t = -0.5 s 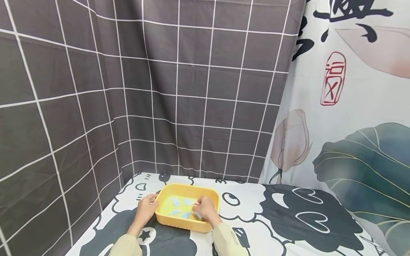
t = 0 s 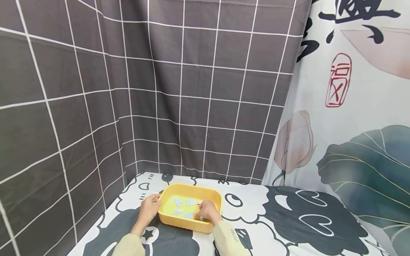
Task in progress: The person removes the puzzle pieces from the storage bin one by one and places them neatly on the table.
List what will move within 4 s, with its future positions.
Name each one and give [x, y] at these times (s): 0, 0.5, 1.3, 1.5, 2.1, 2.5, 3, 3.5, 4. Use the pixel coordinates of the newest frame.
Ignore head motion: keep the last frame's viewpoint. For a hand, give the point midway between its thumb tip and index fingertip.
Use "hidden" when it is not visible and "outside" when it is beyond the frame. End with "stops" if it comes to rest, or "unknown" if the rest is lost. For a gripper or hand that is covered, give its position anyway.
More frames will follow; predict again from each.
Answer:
light blue puzzle piece: hidden hidden [201, 195] [215, 180] [242, 196] [237, 207] [242, 214] stops
right hand: [200, 216] [203, 218] [204, 197] [216, 184] [244, 198] [239, 211] [237, 202] [228, 194] [210, 193]

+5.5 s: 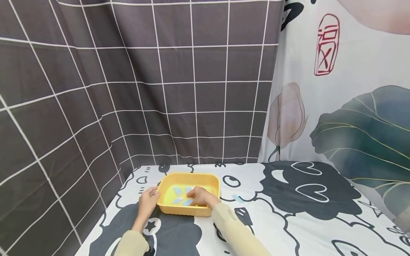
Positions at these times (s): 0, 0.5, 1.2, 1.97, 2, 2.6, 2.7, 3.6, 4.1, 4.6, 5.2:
light blue puzzle piece: [187, 203] [187, 203] [187, 204] [186, 204] [186, 204] [186, 204] [186, 204] [192, 190] [213, 179] [235, 181] [246, 190]
right hand: [190, 203] [193, 206] [194, 206] [191, 206] [191, 206] [190, 207] [190, 207] [197, 193] [219, 181] [242, 185] [252, 193]

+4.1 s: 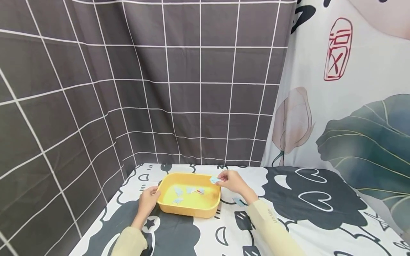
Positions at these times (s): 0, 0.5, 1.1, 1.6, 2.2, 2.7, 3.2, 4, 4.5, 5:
light blue puzzle piece: [215, 181] [237, 184] [247, 194] stops
right hand: [220, 183] [243, 188] [254, 197] [255, 201] [255, 195] [238, 182] [211, 182] [185, 194] [180, 196] [180, 197]

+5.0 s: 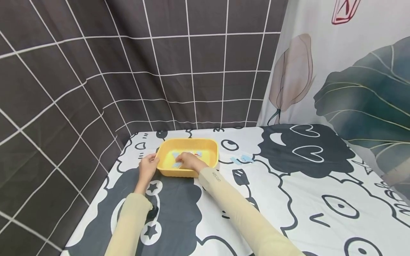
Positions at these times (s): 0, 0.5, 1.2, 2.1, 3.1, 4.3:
light blue puzzle piece: [177, 165] [177, 167] [176, 167] [186, 149] [236, 144] [256, 160]
right hand: [179, 166] [179, 168] [179, 169] [190, 151] [241, 147] [262, 162]

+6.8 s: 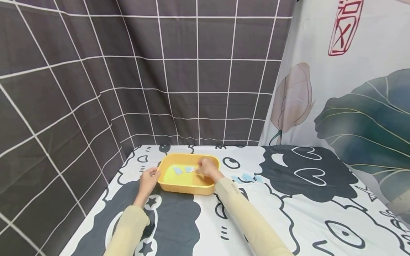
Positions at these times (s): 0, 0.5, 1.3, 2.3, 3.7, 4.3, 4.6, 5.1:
blue puzzle piece with red marking: [198, 170] [198, 170] [200, 166] [237, 157] [271, 177] stops
right hand: [198, 170] [202, 175] [201, 168] [239, 158] [275, 179] [271, 175] [256, 170] [220, 159]

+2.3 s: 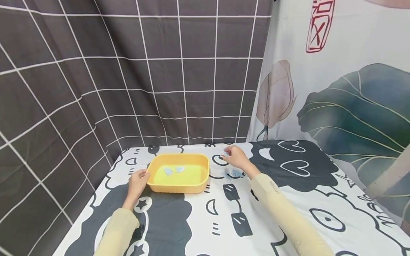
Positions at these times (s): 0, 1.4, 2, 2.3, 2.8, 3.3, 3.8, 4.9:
blue puzzle piece with red marking: [226, 154] [259, 172] stops
right hand: [227, 155] [263, 174] [259, 170] [244, 166] [209, 157] [185, 163] [180, 168] [180, 171]

